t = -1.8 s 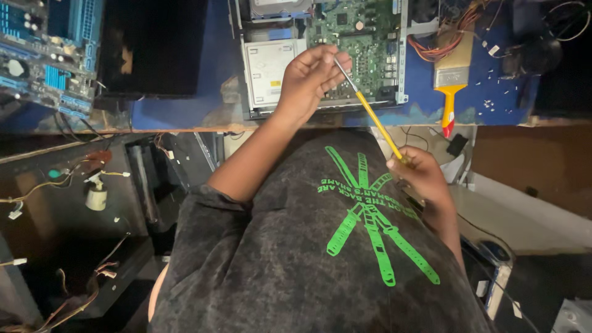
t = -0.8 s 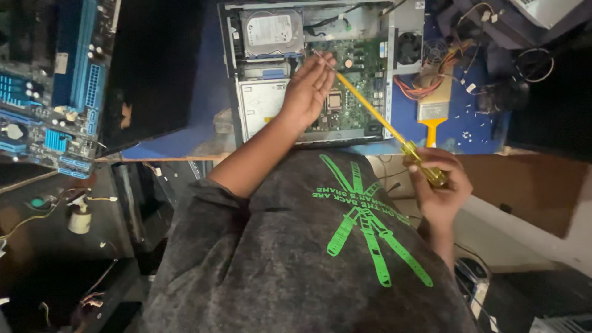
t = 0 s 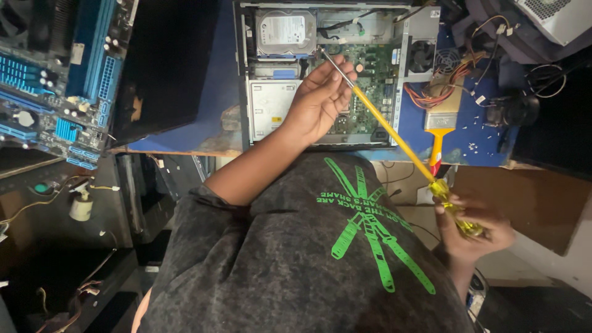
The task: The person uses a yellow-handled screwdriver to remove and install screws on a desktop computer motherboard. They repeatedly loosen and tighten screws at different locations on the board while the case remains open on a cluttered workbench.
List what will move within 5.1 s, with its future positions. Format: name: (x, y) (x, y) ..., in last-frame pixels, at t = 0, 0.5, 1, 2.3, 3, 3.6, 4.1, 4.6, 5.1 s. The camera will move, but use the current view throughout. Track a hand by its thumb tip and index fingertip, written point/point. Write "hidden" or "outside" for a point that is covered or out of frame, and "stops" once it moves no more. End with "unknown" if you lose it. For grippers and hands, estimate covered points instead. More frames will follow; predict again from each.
long yellow-handled screwdriver: (403, 145) (398, 146) (399, 153) (414, 188) (419, 189) (417, 188) stops
small silver screw: (323, 51) (318, 50) (321, 57) (337, 106) (335, 109) stops
left hand: (335, 78)/(341, 59) (331, 81)/(337, 59) (330, 83)/(337, 67) (330, 108)/(338, 106) (332, 106)/(344, 104) (331, 105)/(342, 103) stops
right hand: (443, 210)/(460, 211) (436, 206)/(453, 217) (434, 211)/(451, 219) (457, 242)/(477, 243) (465, 248)/(487, 248) (461, 247)/(486, 248) (460, 247)/(483, 248) stops

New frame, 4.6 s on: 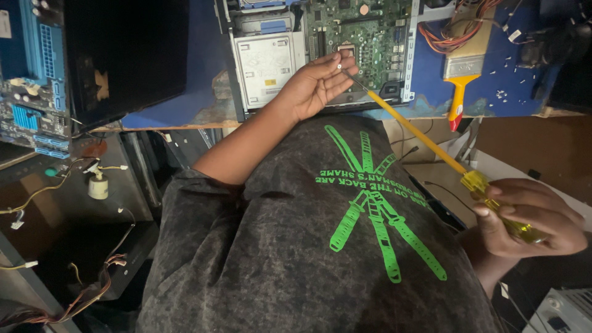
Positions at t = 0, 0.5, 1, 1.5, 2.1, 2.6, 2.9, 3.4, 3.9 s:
long yellow-handled screwdriver: (432, 145) (430, 143) (429, 127) (439, 124) (462, 104) (395, 41) (373, 28) (367, 30) (364, 30)
small silver screw: (339, 67) (341, 67) (334, 53) (342, 55) hidden hidden hidden hidden hidden
left hand: (335, 59)/(347, 54) (334, 59)/(345, 52) (329, 50)/(336, 39) (335, 48)/(350, 46) (326, 61)/(329, 60) (368, 49)/(379, 36) (356, 39)/(364, 29) (353, 39)/(362, 29) (351, 40)/(359, 31)
right hand: (479, 206)/(505, 203) (478, 206)/(504, 204) (481, 176)/(512, 169) (496, 182)/(530, 171) (506, 138)/(551, 129) (406, 43)/(423, 18) (378, 27)/(389, 12) (369, 33)/(379, 15) (366, 34)/(377, 15)

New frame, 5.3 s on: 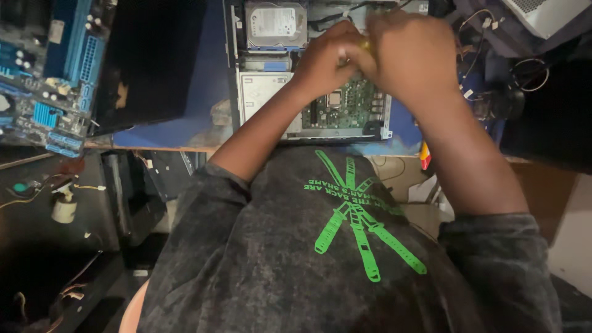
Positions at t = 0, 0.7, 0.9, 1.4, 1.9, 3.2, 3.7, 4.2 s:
long yellow-handled screwdriver: (361, 46) (354, 43) (352, 43) (356, 43) (350, 35) (386, 196) (397, 201) (408, 198)
left hand: (353, 66)/(366, 56) (364, 51)/(369, 24) (360, 53)/(366, 16) (356, 50)/(370, 26) (350, 37)/(356, 25) (399, 157)/(418, 155) (406, 136)/(407, 130) (427, 134)/(429, 131)
right hand: (356, 47)/(382, 43) (348, 36)/(377, 32) (357, 41)/(369, 31) (371, 50)/(372, 26) (358, 29)/(360, 16) (373, 220)/(372, 231) (382, 231)/(382, 242) (391, 229)/(389, 241)

